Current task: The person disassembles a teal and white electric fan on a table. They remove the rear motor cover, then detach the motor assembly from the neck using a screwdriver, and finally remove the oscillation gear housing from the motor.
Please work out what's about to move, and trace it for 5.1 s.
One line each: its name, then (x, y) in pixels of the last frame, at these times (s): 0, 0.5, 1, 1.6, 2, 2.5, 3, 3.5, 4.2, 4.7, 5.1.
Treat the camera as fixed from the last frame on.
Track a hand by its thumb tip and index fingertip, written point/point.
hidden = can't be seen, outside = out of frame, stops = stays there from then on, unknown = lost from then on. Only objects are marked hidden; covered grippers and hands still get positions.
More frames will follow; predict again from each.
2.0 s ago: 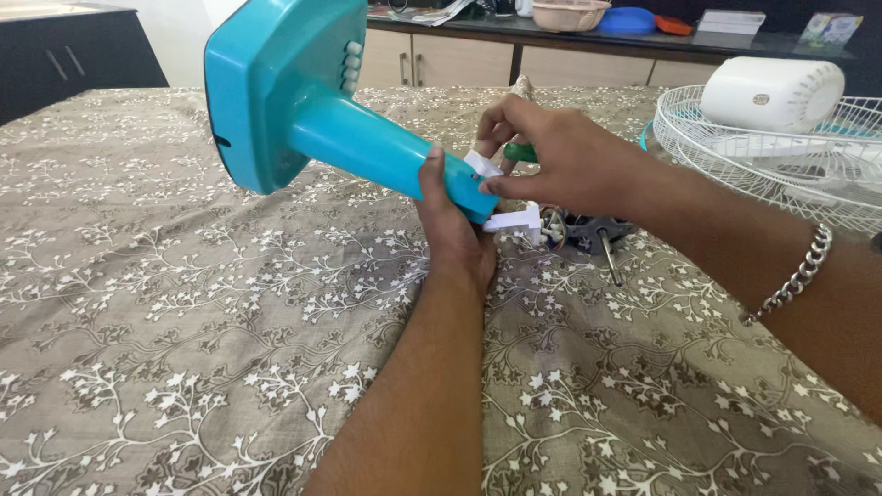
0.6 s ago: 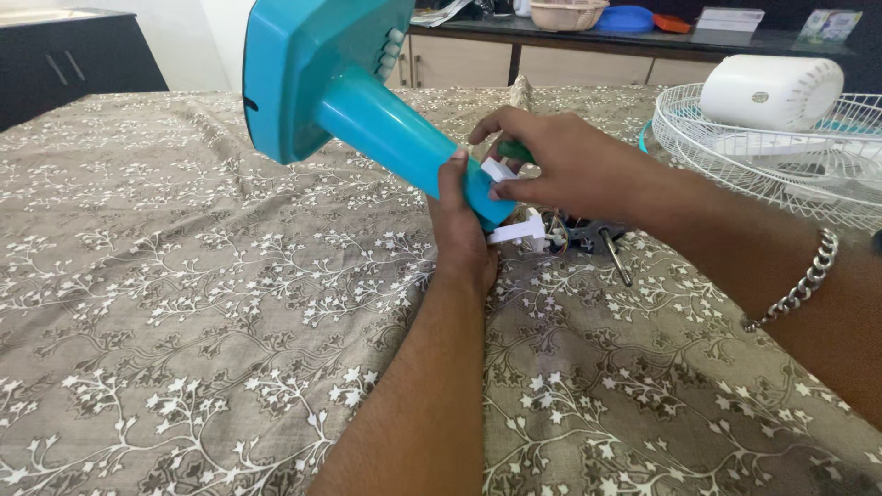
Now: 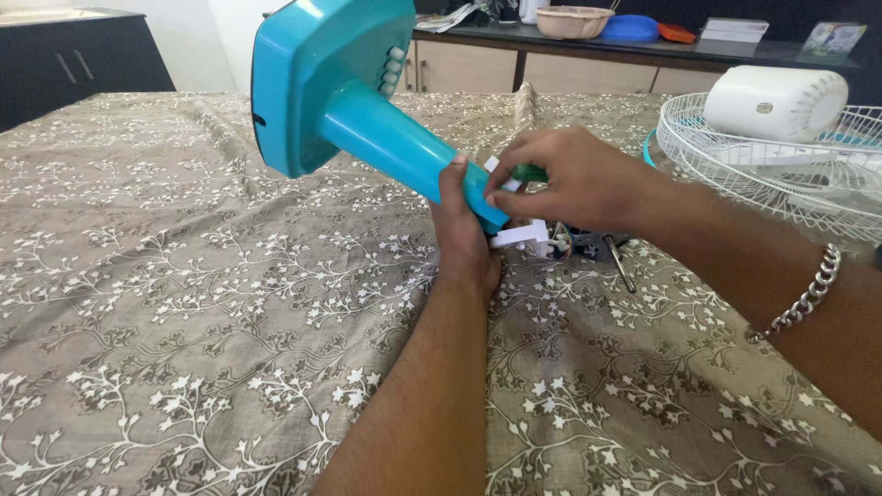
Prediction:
teal fan base with neck: (358, 110) (354, 116) (345, 143) (360, 151) (338, 151) (262, 152) (276, 155) stops
fan motor assembly with white bracket: (586, 240) (586, 240) (586, 240) (586, 240) (586, 240) (611, 201) (613, 199) (627, 186) (685, 177) (680, 178) (678, 180)
green-handled screwdriver: (529, 172) (607, 92) (732, 158) (681, 167) (663, 177) (652, 188) (656, 185) (656, 187) (679, 164) (670, 184) (661, 195)
small white plastic knob: (500, 172) (571, 92) (689, 173) (699, 207) stops
left hand: (455, 159)/(466, 158) (446, 157)/(463, 165) (444, 159)/(462, 171) (493, 162)/(438, 178) (460, 171)/(400, 182) (370, 164)/(306, 196) (536, 160)/(516, 156) (636, 223)/(577, 222) (633, 254)/(593, 175) (561, 237)/(635, 148) (557, 207)/(627, 164)
right hand: (505, 197)/(490, 186) (557, 129)/(567, 88) (689, 183)/(705, 179) (643, 180)/(651, 178) (632, 183)/(632, 183) (639, 194)/(627, 193) (638, 195)/(630, 203) (637, 190)/(639, 209) (649, 158)/(637, 166) (637, 199)/(636, 198) (623, 218)/(617, 173)

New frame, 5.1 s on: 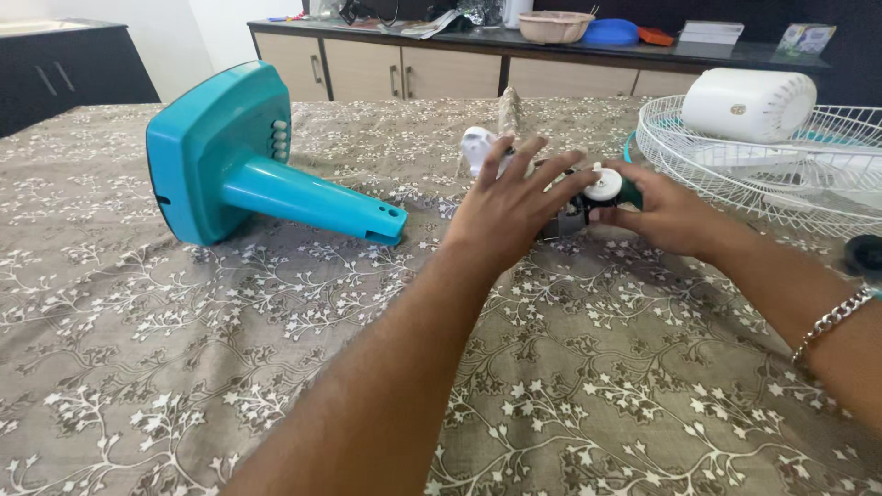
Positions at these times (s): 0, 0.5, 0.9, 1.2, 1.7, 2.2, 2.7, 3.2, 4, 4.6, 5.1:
fan motor assembly with white bracket: (568, 204) (541, 192) (550, 196) (567, 205) (580, 207) (558, 187) (560, 183) (560, 188) (560, 184) (563, 191) (570, 195)
green-handled screwdriver: (628, 194) (616, 186) (623, 191) (627, 198) (633, 202) (671, 174) (601, 233) (643, 230) (642, 233) (644, 247) (651, 256)
left hand: (530, 210)/(593, 166) (531, 218)/(465, 140) (536, 153)/(528, 174) (588, 230)/(571, 164) (584, 251)/(571, 169) (575, 218)/(537, 156) (577, 216)/(540, 155) (585, 211)/(538, 155) (587, 210)/(533, 151) (593, 223)/(545, 149) (606, 236)/(553, 155)
right hand: (593, 218)/(587, 174) (578, 215)/(581, 157) (584, 219)/(584, 156) (594, 222)/(590, 163) (605, 226)/(599, 166) (689, 152)/(681, 174) (609, 229)/(585, 202) (636, 201)/(622, 219) (622, 201)/(600, 216) (611, 205)/(596, 221) (622, 218)/(609, 226)

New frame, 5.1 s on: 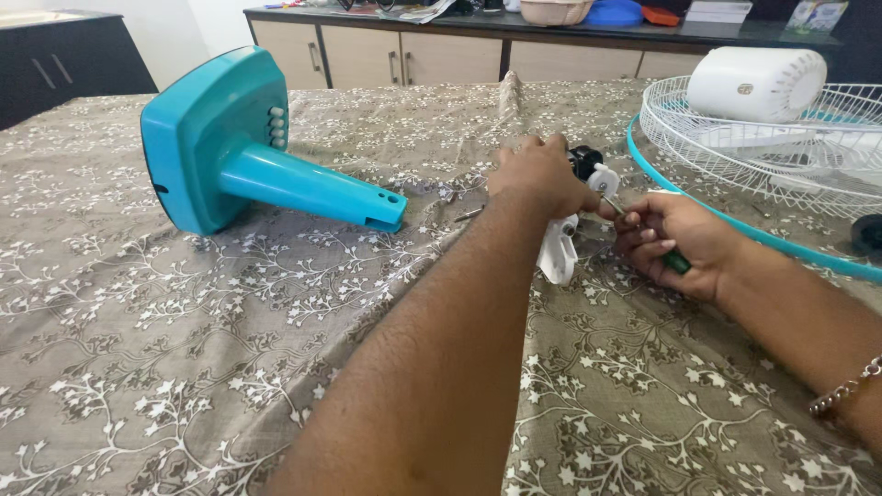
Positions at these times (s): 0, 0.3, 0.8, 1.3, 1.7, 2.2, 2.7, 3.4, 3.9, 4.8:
green-handled screwdriver: (655, 241) (654, 234) (617, 214) (616, 209) (640, 241) (644, 235) (642, 234) (644, 236) (639, 236) (640, 203)
left hand: (609, 221)/(555, 141) (607, 217)/(558, 144) (596, 213)/(556, 146) (597, 214)/(555, 142) (593, 215)/(557, 144) (598, 211)/(554, 146) (593, 207)/(548, 142) (597, 212)/(547, 145) (592, 207)/(545, 144) (585, 206)/(546, 148)

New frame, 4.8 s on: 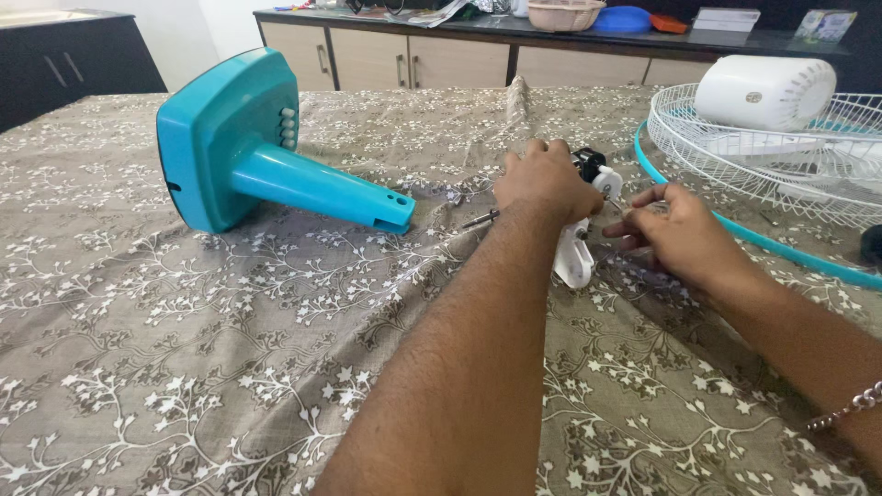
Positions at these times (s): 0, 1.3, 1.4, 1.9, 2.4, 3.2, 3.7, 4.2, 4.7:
green-handled screwdriver: (648, 209) (635, 200) (634, 200) (643, 204) (653, 194) (648, 187) (723, 180) (716, 210) (716, 208)
right hand: (633, 213)/(631, 209) (626, 208)/(640, 182) (627, 209)/(641, 181) (632, 213)/(642, 184) (621, 197)/(626, 220) (619, 201)/(631, 192) (688, 197)/(696, 189) (692, 226)/(697, 214) (691, 226)/(694, 211)

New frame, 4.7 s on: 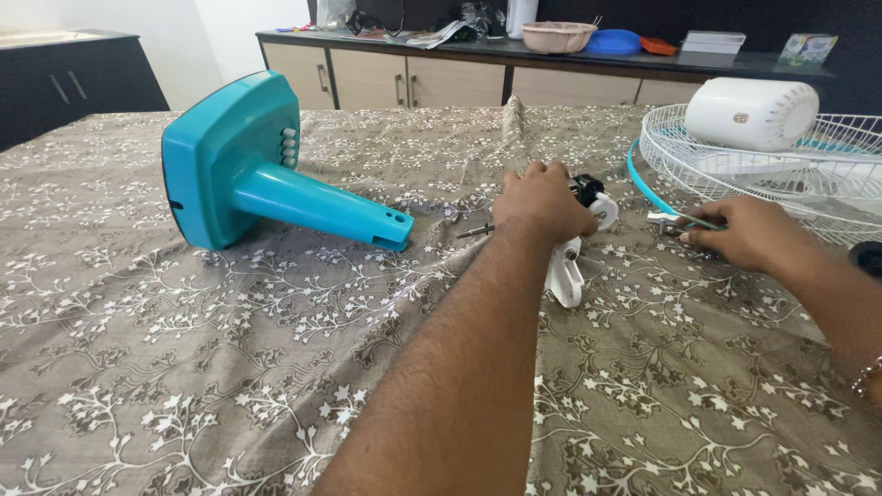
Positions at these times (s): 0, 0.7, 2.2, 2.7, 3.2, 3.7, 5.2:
fan motor assembly with white bracket: (576, 204) (576, 208) (554, 231) (560, 227) (561, 222) (560, 225) (566, 218)
green-handled screwdriver: (706, 223) (629, 220) (642, 211) (655, 214) (649, 215) (648, 219) (664, 217)
left hand: (592, 235)/(558, 172) (582, 249)/(562, 176) (523, 262)/(493, 219) (524, 254)/(522, 229) (536, 271)/(518, 242) (542, 293)/(521, 250) (558, 269)/(546, 244)
right hand: (682, 241)/(685, 226) (602, 226)/(611, 216) (605, 206)/(624, 223) (614, 206)/(624, 226) (616, 206)/(628, 238) (615, 207)/(622, 241) (610, 218)/(633, 221)

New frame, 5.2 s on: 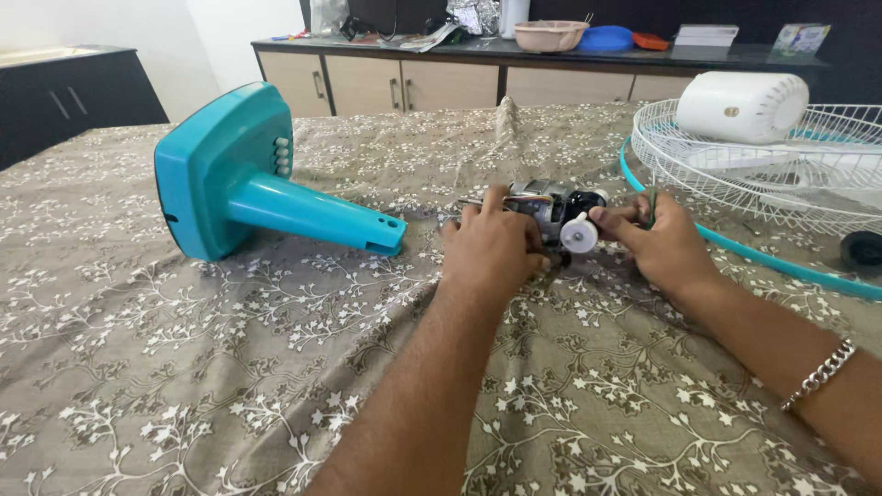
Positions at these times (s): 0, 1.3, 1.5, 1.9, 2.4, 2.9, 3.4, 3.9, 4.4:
fan motor assembly with white bracket: (554, 215) (523, 216) stops
green-handled screwdriver: (650, 211) (621, 227) (617, 231) (609, 230) (601, 231) (607, 232) (612, 231) (604, 229) (613, 225)
left hand: (547, 266)/(534, 241) (525, 259)/(512, 222) (505, 244)/(499, 230) stops
right hand: (597, 214)/(621, 215) (579, 244)/(576, 221) (574, 244)/(573, 223) (568, 245)/(570, 225) (570, 223)/(579, 250) (568, 245)/(567, 235) (568, 246)/(572, 235) (572, 240)/(574, 242) (574, 235)/(579, 239)

